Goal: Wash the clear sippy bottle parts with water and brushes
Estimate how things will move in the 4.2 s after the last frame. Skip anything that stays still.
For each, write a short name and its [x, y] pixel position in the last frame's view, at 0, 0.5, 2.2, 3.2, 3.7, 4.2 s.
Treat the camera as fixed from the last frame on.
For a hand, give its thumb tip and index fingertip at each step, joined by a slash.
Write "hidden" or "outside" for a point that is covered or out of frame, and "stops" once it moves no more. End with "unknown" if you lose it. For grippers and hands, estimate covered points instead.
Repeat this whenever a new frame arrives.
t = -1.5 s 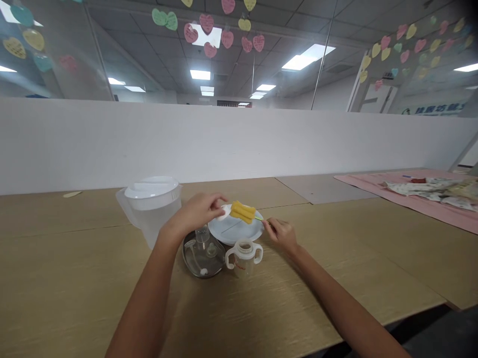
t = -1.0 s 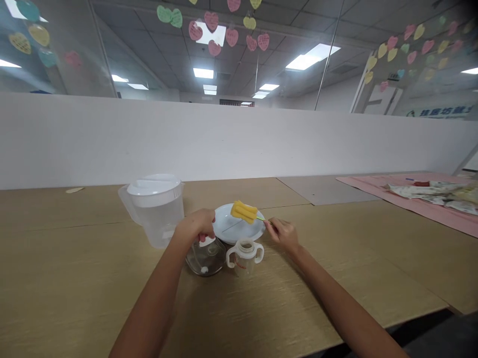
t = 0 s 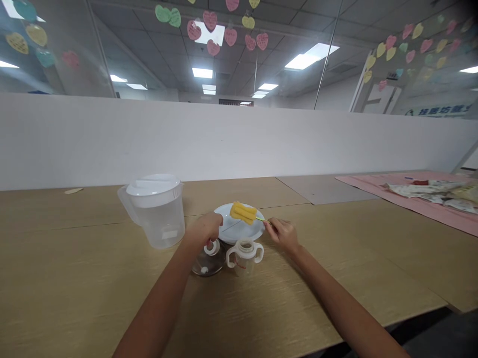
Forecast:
yellow sponge brush with green handle: [257, 219] [257, 220] [261, 217] [279, 206] [261, 215] [255, 218]
clear sippy bottle with white handles: [245, 257] [245, 257] hidden [232, 203] [223, 203] [223, 204]
right hand: [265, 224]/[269, 228] [265, 224]/[269, 229] [268, 223]/[270, 227] [281, 219]/[274, 213] [272, 223]/[267, 221] [264, 225]/[262, 221]

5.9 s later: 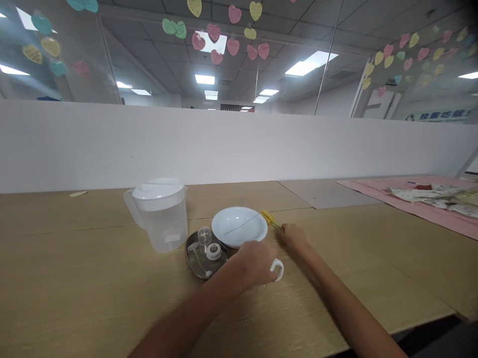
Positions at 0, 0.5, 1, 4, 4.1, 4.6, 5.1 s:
yellow sponge brush with green handle: [276, 227] [274, 226] [275, 237] stops
thin wire straw brush: [240, 224] [240, 224] [240, 224] [246, 211] [247, 209] [260, 202] [280, 177]
clear nipple with weighted straw: [199, 260] [199, 260] [199, 260] [198, 257] [197, 253] [209, 224] [222, 197]
left hand: [277, 274]/[272, 264] [221, 230]/[219, 229] [211, 244]/[214, 242] [204, 246]/[204, 238] [203, 245]/[206, 229] [211, 226]/[221, 201] [225, 194]/[219, 180]
right hand: [285, 231]/[284, 236] [280, 227]/[281, 231] [252, 213]/[254, 212] [248, 208]/[244, 208] [248, 205]/[245, 206] [253, 199]/[250, 197] [273, 175]/[270, 176]

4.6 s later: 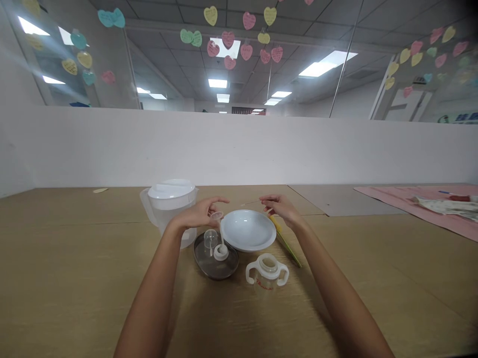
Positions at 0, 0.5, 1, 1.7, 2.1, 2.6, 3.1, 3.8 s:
thin wire straw brush: [269, 206] [291, 181] [296, 185] [301, 180] [288, 177] [294, 176] [297, 175] [294, 178]
clear nipple with weighted straw: [220, 225] [234, 200] [254, 212] [252, 204] stops
left hand: [220, 227]/[230, 203] [235, 196]/[229, 182] [257, 212]/[257, 211] [257, 205]/[258, 201] [255, 204]/[255, 200] [257, 204]/[255, 200] [258, 204]/[255, 200] [255, 201]/[245, 200]
right hand: [262, 202]/[260, 200] [284, 179]/[281, 179] [304, 176]/[293, 188] [297, 178]/[286, 189] [276, 180]/[269, 191] [279, 179]/[272, 189] [279, 179]/[273, 189] [276, 182]/[268, 191]

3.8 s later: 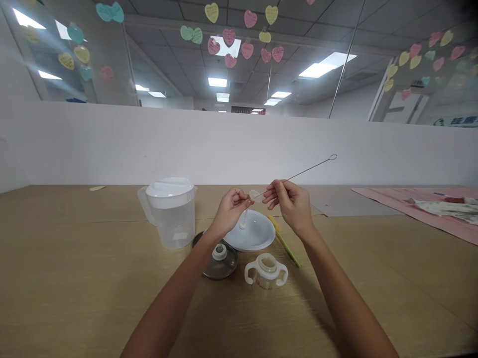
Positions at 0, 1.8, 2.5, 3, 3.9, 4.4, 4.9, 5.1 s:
thin wire straw brush: [294, 177] hidden [251, 217] [252, 237] hidden hidden hidden hidden
clear nipple with weighted straw: [249, 201] [251, 202] [243, 208] [245, 211] [253, 224] [244, 237] [242, 226] [254, 213]
left hand: [254, 201]/[244, 199] [253, 205]/[246, 204] [237, 211]/[238, 216] [240, 215]/[239, 220] [225, 241]/[223, 235] [236, 237]/[228, 239] unknown

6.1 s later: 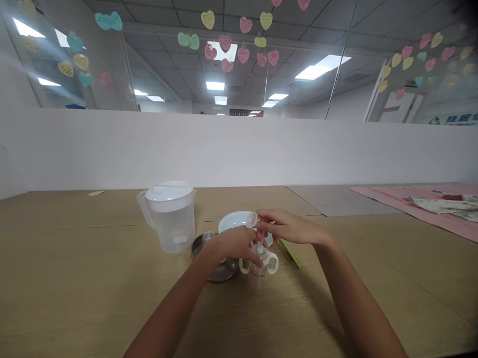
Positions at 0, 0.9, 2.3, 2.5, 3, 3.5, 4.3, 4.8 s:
white screw collar ring: hidden [220, 256] [248, 212] [259, 213] [293, 218] [280, 229] [264, 242] [263, 244]
clear nipple with weighted straw: [255, 228] [254, 242] [247, 216] hidden hidden hidden [263, 248] [262, 235]
left hand: [262, 266]/[261, 249] [233, 259]/[233, 247] [237, 215]/[236, 214] [257, 216]/[260, 214] [277, 226]/[279, 231] [272, 221]/[274, 220] [263, 275]/[256, 248] [262, 276]/[266, 254]
right hand: [256, 226]/[255, 236] [258, 247]/[260, 246] [244, 229]/[240, 193] [256, 212]/[247, 196] [267, 214]/[269, 211] [262, 208]/[266, 208] [242, 233]/[258, 235] [247, 236]/[256, 240]

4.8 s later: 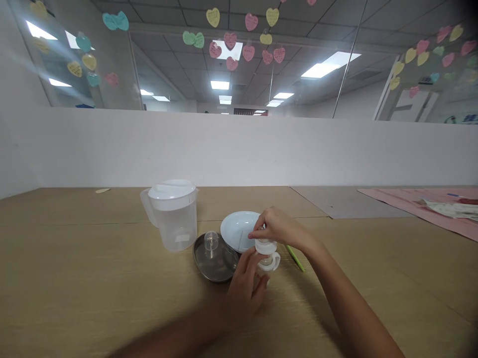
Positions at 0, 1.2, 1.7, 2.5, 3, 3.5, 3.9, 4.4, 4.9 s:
white screw collar ring: [265, 246] [263, 258] [264, 258] [267, 261] [264, 259] [264, 259] [261, 259] stops
clear sippy bottle with white handles: [265, 264] hidden [262, 270] [262, 273] [259, 273] [259, 272] [255, 272] stops
right hand: [249, 237]/[258, 241] [269, 253]/[256, 251] [279, 247]/[269, 256] [257, 250]/[266, 247] [269, 253]/[263, 250] [258, 243]/[256, 243] [259, 250]/[248, 233] [258, 240]/[252, 235] [256, 241]/[247, 236]

